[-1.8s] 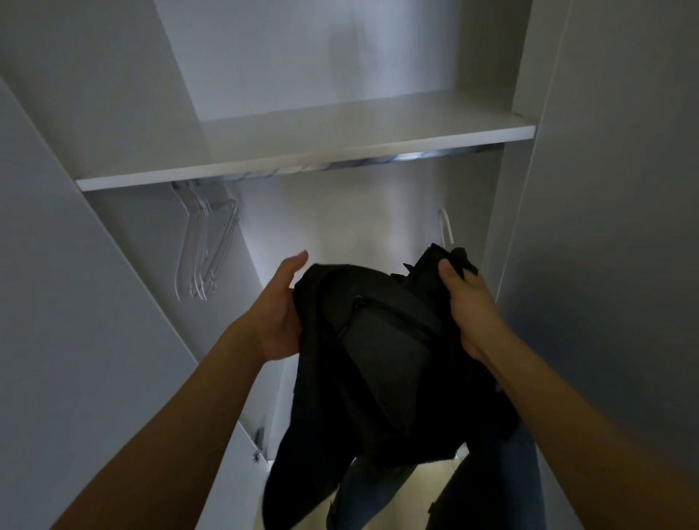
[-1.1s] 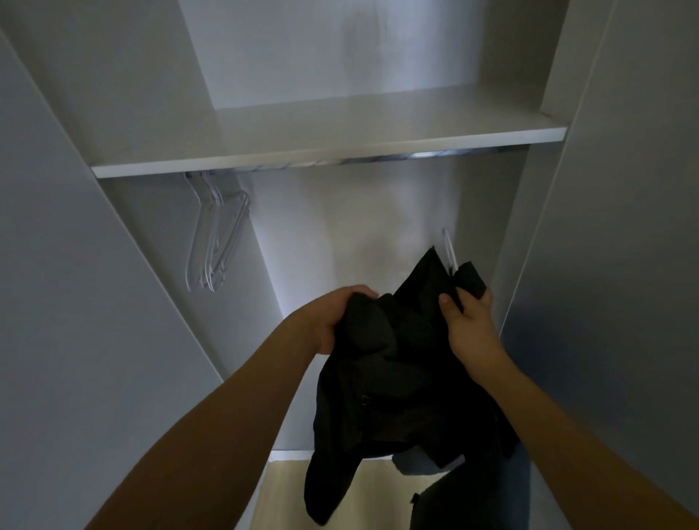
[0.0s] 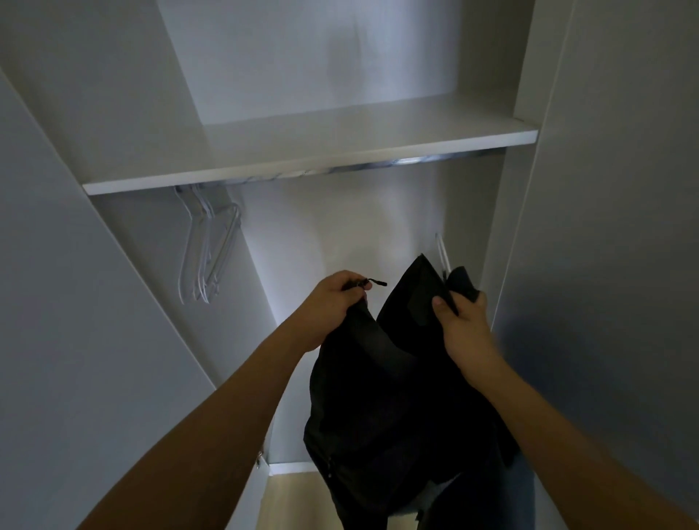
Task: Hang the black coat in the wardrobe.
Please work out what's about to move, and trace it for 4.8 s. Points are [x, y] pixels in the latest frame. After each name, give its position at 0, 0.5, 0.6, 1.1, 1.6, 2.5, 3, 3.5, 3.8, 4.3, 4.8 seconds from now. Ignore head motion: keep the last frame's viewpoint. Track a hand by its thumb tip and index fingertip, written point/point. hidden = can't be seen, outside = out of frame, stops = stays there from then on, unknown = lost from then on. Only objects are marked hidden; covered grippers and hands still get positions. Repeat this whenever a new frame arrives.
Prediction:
black coat: [404, 410] [403, 405] [413, 404] [429, 391] [418, 386] [421, 407] [425, 414] [428, 406] [425, 380] [406, 359] [427, 380]
white wire hanger: [446, 272] [457, 271] [461, 270] [500, 246] [495, 256] [481, 268] [512, 270] [502, 274] [535, 243] [467, 212] [476, 223]
left hand: [357, 290]/[371, 286] [389, 302]/[398, 310] [395, 306]/[394, 313] [383, 262]/[400, 256] [380, 235]/[404, 232] [419, 290]/[411, 296] [431, 278]/[408, 324] [412, 262]/[408, 273] [429, 240]/[425, 243] [405, 200]/[413, 210] [441, 238]/[431, 251]
right hand: [434, 292]/[428, 296] [437, 307]/[430, 308] [442, 311]/[435, 312] [453, 282]/[456, 285] [456, 293]/[469, 307] [442, 305]/[450, 318] [467, 303]/[472, 317] [454, 312]/[458, 318] [477, 282]/[484, 255] [439, 240]/[435, 268] [458, 250]/[441, 261]

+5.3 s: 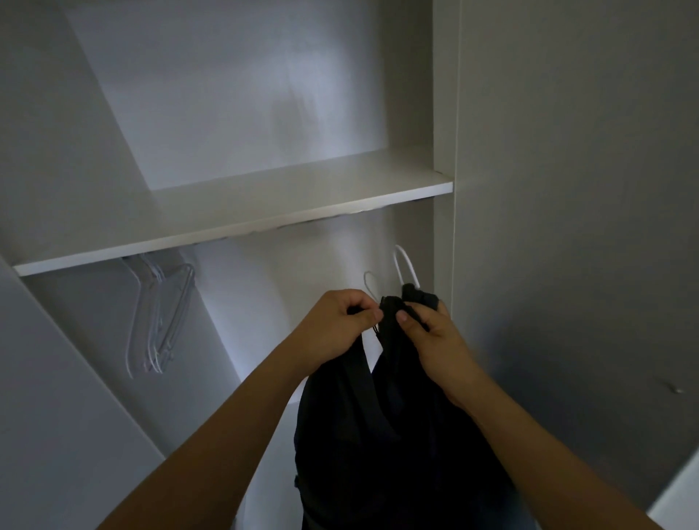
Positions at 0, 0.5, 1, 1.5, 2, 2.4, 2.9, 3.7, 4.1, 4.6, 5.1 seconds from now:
black coat: [388, 437] [386, 455] [402, 499] [409, 506] [411, 502] [405, 489] [401, 468] [372, 432] [358, 440] [351, 439] [352, 425]
white wire hanger: [403, 285] [397, 299] [396, 332] [394, 342] [395, 339] [398, 322] [401, 294] [405, 264] [385, 305] [360, 304] [344, 312]
left hand: [380, 309]/[384, 318] [319, 314]/[322, 313] [362, 347]/[361, 343] [382, 368]/[390, 363] [384, 373]/[391, 368] [380, 363]/[383, 362] [373, 354]/[365, 366] [327, 294]/[333, 295] [328, 288]/[333, 283] [315, 290]/[323, 289] [288, 291]/[291, 287]
right hand: [397, 310]/[387, 304] [391, 318]/[384, 327] [395, 359]/[406, 386] [394, 375]/[397, 394] [394, 371]/[394, 386] [391, 352]/[387, 365] [387, 325]/[381, 333] [371, 300]/[374, 298] [350, 352]/[357, 336] [345, 342]/[346, 346] [345, 336]/[344, 349]

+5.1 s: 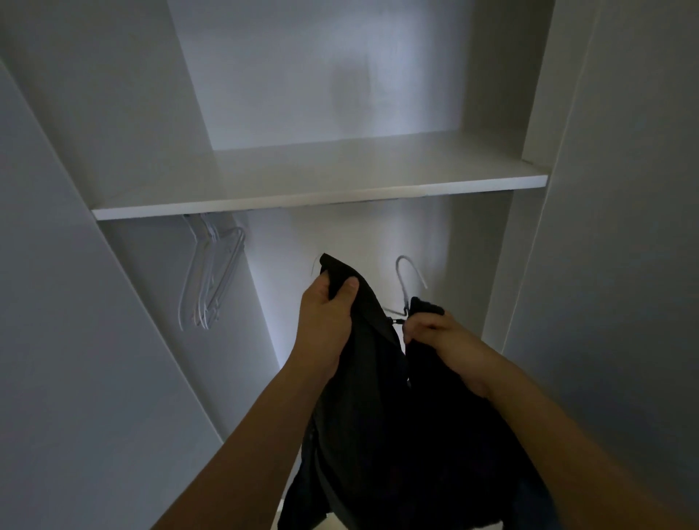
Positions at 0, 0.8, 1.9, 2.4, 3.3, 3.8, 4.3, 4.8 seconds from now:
black coat: [404, 426] [302, 368] [363, 397] [341, 368] [327, 370] [335, 376] [340, 378] [334, 399]
white wire hanger: [406, 305] [331, 221] [338, 253] [355, 271] [323, 241] [333, 238] [365, 226] [362, 251]
left hand: [353, 274]/[357, 271] [211, 346]/[207, 365] [316, 355]/[318, 359] [304, 243]/[314, 239] [330, 288]/[330, 288] [335, 291]/[334, 286] [340, 300]/[329, 316] [308, 308]/[301, 316]
right hand: [403, 330]/[402, 343] [322, 255]/[319, 266] [338, 299]/[342, 309] [359, 307]/[356, 316] [330, 288]/[329, 302] [326, 287]/[328, 296] [345, 265]/[343, 277] [334, 287]/[339, 301]

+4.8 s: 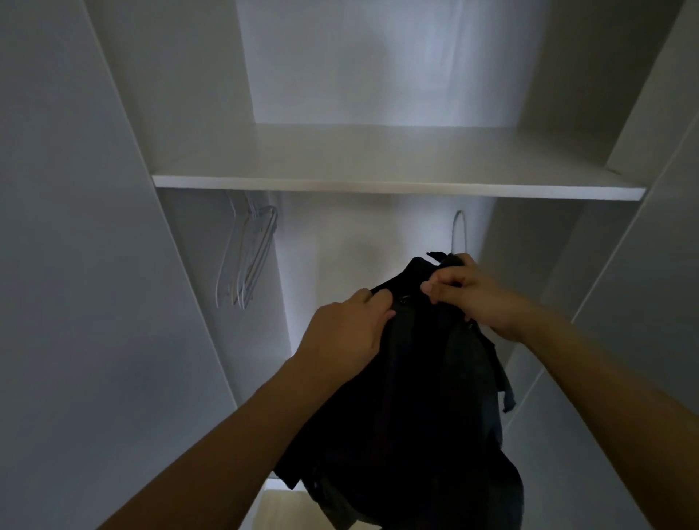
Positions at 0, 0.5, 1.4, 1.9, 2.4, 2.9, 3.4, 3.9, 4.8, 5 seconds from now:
black coat: [415, 404] [403, 417] [352, 398] [335, 394] [349, 403] [351, 405] [338, 411] [333, 415] [315, 396] [311, 395]
white wire hanger: [453, 251] [431, 251] [393, 242] [413, 241] [426, 283] [405, 290] [375, 283] [368, 276] [361, 258] [359, 262]
left hand: [391, 306]/[378, 313] [354, 333]/[368, 334] [332, 300]/[322, 317] [249, 323]/[249, 343] [263, 341]/[255, 345] [307, 319]/[316, 312] [307, 293]/[310, 291] [298, 305]/[297, 293] [288, 278]/[295, 292] [286, 294]/[294, 290]
right hand: [416, 286]/[422, 302] [396, 291]/[405, 305] [355, 275]/[357, 288] [380, 269]/[373, 231] [416, 318]/[397, 311] [384, 320]/[363, 298] [338, 318]/[351, 329] [340, 311]/[348, 327] [321, 313]/[311, 309] [327, 283]/[332, 317]

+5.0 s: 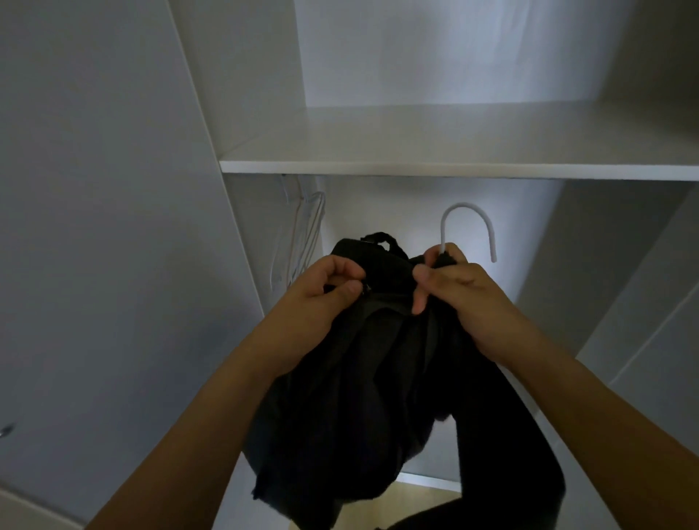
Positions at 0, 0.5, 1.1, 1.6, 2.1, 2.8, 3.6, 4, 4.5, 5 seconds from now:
black coat: [388, 388] [381, 413] [390, 411] [388, 431] [393, 446] [402, 433] [405, 408] [407, 423] [413, 422] [411, 415]
white wire hanger: [442, 250] [406, 267] [412, 291] [415, 297] [418, 308] [424, 300] [434, 284] [432, 282] [450, 276] [441, 281]
left hand: [358, 281]/[368, 278] [350, 287]/[333, 286] [339, 277]/[351, 282] [355, 333]/[359, 347] [362, 332]/[367, 340] [367, 332]/[364, 337] [382, 337]/[370, 362] [399, 330]/[381, 352] [402, 346]/[385, 366] [364, 310]/[362, 330]
right hand: [405, 272]/[411, 308] [367, 318]/[367, 313] [374, 334]/[375, 332] [393, 303]/[391, 336] [374, 353]/[378, 340] [399, 339]/[399, 349] [409, 313]/[413, 332] [408, 307]/[414, 320] [423, 300]/[424, 315] [421, 312]/[425, 325]

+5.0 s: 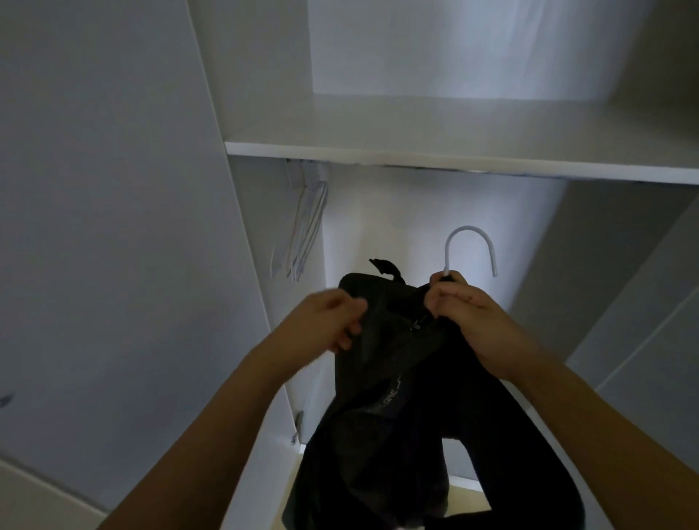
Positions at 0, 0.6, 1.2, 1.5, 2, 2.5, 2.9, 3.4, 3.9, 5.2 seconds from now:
black coat: [410, 404] [428, 403] [452, 362] [443, 358] [450, 384] [431, 387] [436, 402] [421, 402] [411, 396] [412, 387]
white wire hanger: [446, 273] [467, 263] [551, 249] [530, 242] [501, 248] [491, 261] [478, 287] [458, 296] [457, 303] [449, 254]
left hand: [367, 299]/[364, 319] [401, 320]/[411, 294] [398, 252]/[415, 246] [397, 236]/[386, 228] [449, 327]/[433, 328] [408, 300]/[413, 308] [424, 302]/[430, 299] [414, 297]/[421, 307] [408, 303]/[417, 312] [385, 318]/[392, 328]
right hand: [424, 304]/[428, 316] [462, 337]/[434, 280] [519, 269]/[509, 258] [498, 245]/[500, 257] [460, 289]/[479, 267] [456, 275]/[459, 262] [437, 293]/[441, 305] [426, 316]/[440, 312] [439, 303]/[436, 318] [430, 264]/[428, 257]

